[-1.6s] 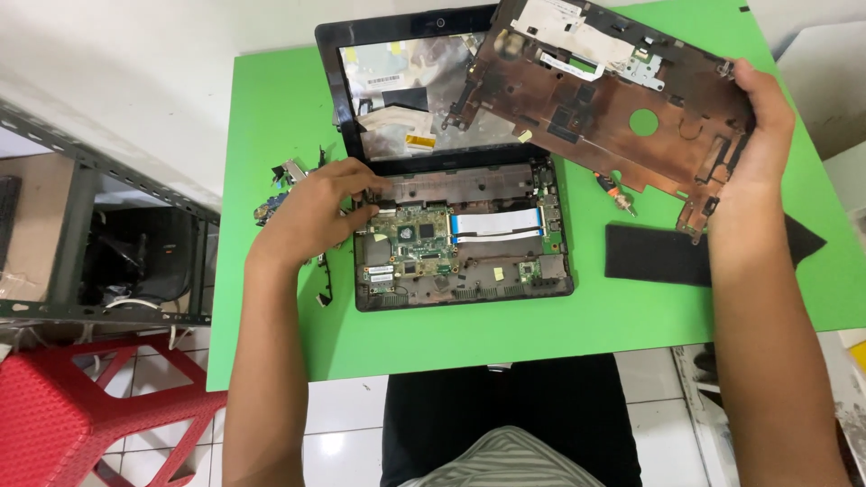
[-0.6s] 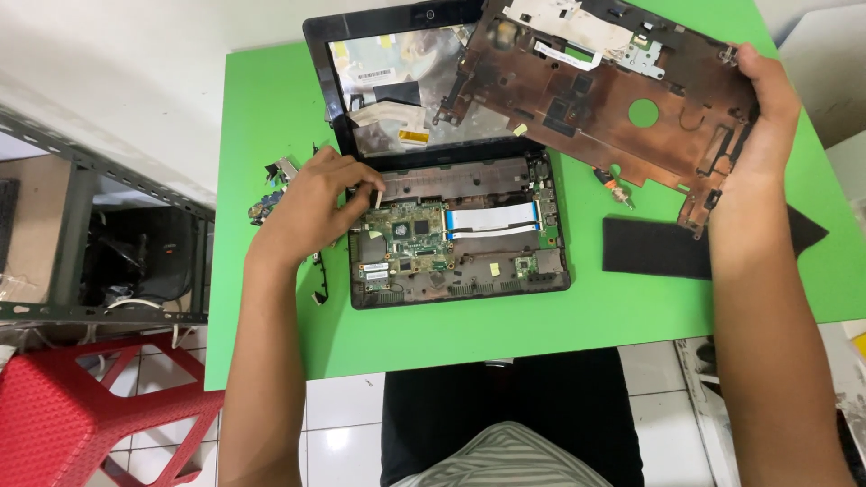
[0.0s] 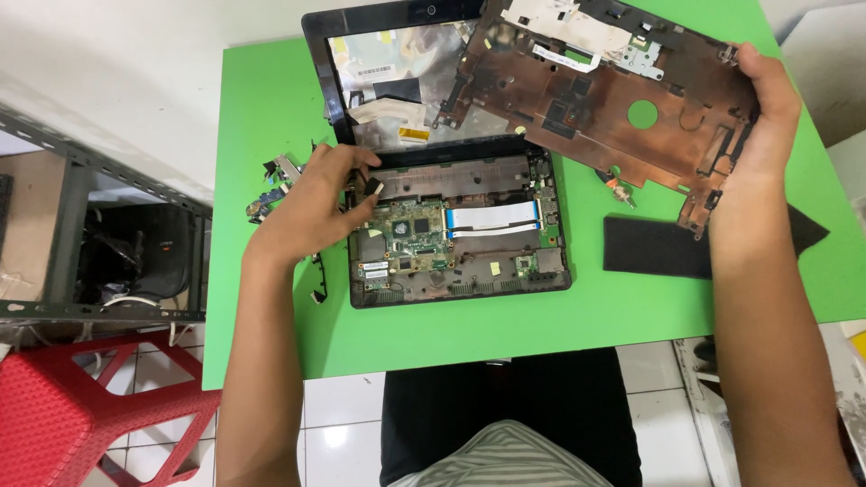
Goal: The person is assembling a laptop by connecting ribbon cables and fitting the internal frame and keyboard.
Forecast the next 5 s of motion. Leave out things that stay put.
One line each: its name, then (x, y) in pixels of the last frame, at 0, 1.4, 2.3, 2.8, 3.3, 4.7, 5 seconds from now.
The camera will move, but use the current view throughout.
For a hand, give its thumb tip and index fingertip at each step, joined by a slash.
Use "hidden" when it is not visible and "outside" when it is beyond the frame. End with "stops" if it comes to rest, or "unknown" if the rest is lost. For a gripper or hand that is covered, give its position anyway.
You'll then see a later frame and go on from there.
copper-lined laptop palmrest frame: (606, 97) (581, 136) (591, 169) (553, 202) (541, 201) stops
left hand: (373, 200)/(378, 167) (375, 205)/(380, 190) (374, 203)/(377, 198) (380, 203)/(390, 197) (361, 204)/(367, 137) (359, 198)/(352, 197) (358, 201)/(348, 200)
right hand: (749, 54)/(730, 64) (711, 72)/(695, 67) (685, 87)/(680, 87) (605, 133)/(599, 128) (401, 177)/(390, 170) (380, 193)/(381, 195) (377, 189)/(376, 195)

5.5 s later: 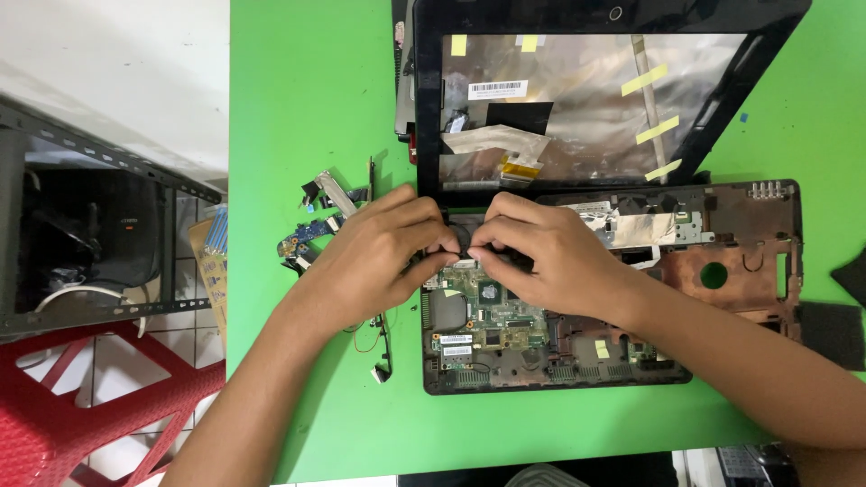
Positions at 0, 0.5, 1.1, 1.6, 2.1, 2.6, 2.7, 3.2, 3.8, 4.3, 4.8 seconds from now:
left hand: (450, 259)/(439, 260) (448, 258)/(441, 257) (451, 262)/(446, 261) (451, 262)/(448, 260) (451, 262)/(445, 258) (454, 264)/(435, 263) (454, 263)/(438, 264) (452, 263)/(447, 259) (453, 266)/(450, 264) (451, 280)/(446, 264) (454, 281)/(443, 267)
right hand: (479, 246)/(481, 253) (479, 250)/(481, 257) (477, 249)/(480, 256) (480, 245)/(481, 250) (478, 248)/(480, 251) (478, 251)/(482, 254) (477, 252)/(482, 254) (478, 251)/(481, 255) (476, 259)/(483, 259) (477, 269)/(479, 260) (476, 268)/(482, 263)

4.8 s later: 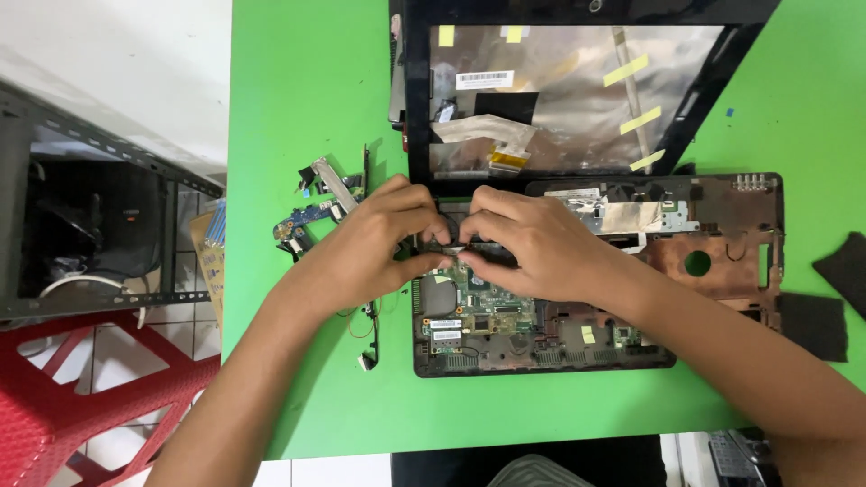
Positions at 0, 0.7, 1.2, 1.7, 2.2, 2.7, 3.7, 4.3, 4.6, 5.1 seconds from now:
black cable with white connector: (452, 249) (455, 240) (471, 238) (465, 229) (466, 240) (448, 249) (451, 251) (453, 262) stops
left hand: (444, 263)/(433, 249) (447, 237)/(442, 235) (468, 251)/(458, 235) (462, 236)/(457, 224) (472, 248)/(457, 235) (443, 248)/(442, 235) (447, 266)/(447, 247) (444, 276)/(446, 262) stops
right hand: (466, 250)/(471, 246) (468, 227)/(468, 232) (474, 227)/(472, 237) (470, 240)/(467, 226) (468, 244)/(466, 234) (455, 258)/(478, 253) (459, 258)/(453, 255) (460, 267)/(472, 263) stops

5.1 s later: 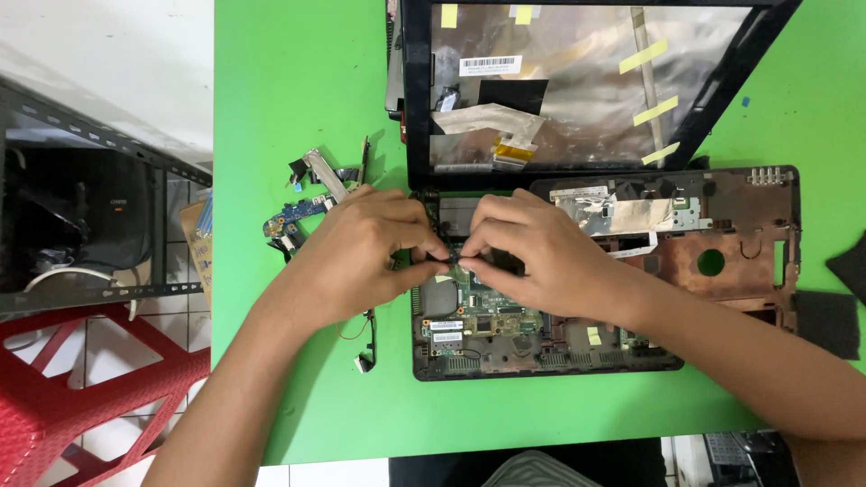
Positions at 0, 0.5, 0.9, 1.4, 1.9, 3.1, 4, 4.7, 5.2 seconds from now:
black cable with white connector: (453, 258) (453, 257) (455, 254) (454, 251) (454, 250) (456, 245) (462, 224) (461, 222) (467, 226)
left hand: (442, 271)/(447, 259) (444, 262)/(442, 256) (446, 263)/(442, 257) (447, 260)/(448, 244) (444, 260)/(448, 242) (438, 256)/(436, 244) (453, 234)/(451, 194) (453, 227)/(455, 205) (459, 242)/(461, 219)
right hand: (461, 266)/(471, 260) (460, 263)/(474, 260) (462, 261)/(464, 238) (463, 262)/(463, 245) (460, 261)/(465, 246) (468, 257)/(468, 245) (468, 240)/(461, 221) (467, 236)/(460, 219) (474, 226)/(477, 208)

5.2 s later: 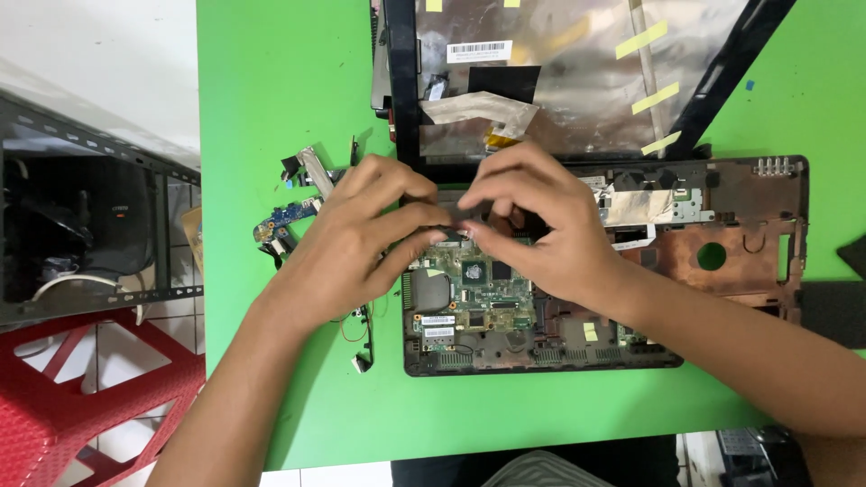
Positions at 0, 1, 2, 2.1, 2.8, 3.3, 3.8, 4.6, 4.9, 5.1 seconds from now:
black cable with white connector: (456, 226) (453, 213) (447, 221) (447, 220) (444, 225) (446, 237) (448, 240) (450, 221) (443, 241) (444, 239)
left hand: (448, 242)/(450, 219) (444, 222)/(451, 207) (446, 225)/(444, 212) (445, 228)/(440, 214) (440, 228)/(441, 221) (435, 233)/(439, 212) (442, 245)/(432, 224) (445, 234)/(439, 218) (438, 256)/(431, 248) (435, 252)/(432, 236)
right hand: (465, 225)/(465, 206) (465, 230)/(454, 225) (463, 223)/(459, 211) (462, 222)/(458, 211) (459, 227)/(457, 218) (455, 241)/(452, 235) (456, 242)/(454, 239) (460, 228)/(452, 223) (454, 247)/(453, 241) (456, 248)/(454, 241)

